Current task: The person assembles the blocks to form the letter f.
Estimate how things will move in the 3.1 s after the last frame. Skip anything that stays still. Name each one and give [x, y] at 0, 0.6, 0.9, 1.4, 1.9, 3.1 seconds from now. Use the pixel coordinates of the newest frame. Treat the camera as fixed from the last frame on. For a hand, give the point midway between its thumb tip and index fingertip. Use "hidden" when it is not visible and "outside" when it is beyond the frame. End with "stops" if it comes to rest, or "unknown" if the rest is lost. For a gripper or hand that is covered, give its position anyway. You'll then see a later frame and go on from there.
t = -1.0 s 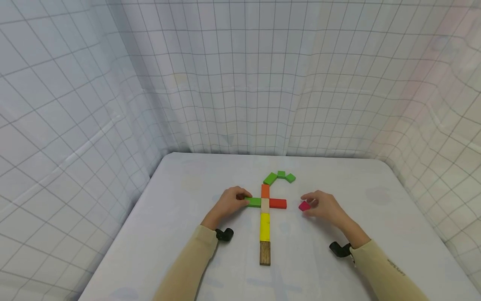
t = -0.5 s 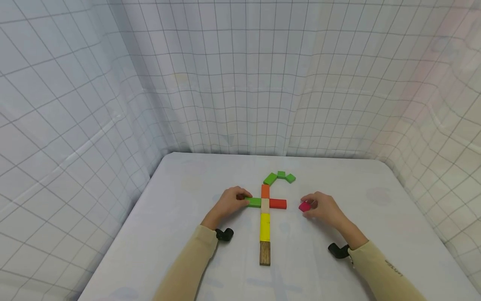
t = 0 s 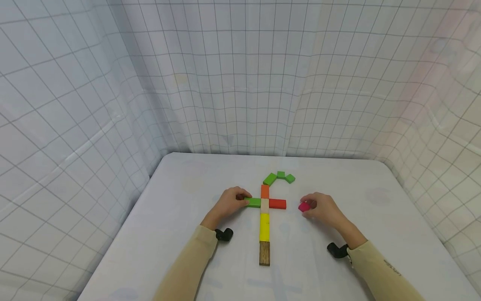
small pink block: [304, 207] [303, 201] [301, 196] [299, 190] [297, 185] [296, 183]
right hand: [294, 207] [292, 202] [291, 197] [289, 191] [288, 187] [285, 186]

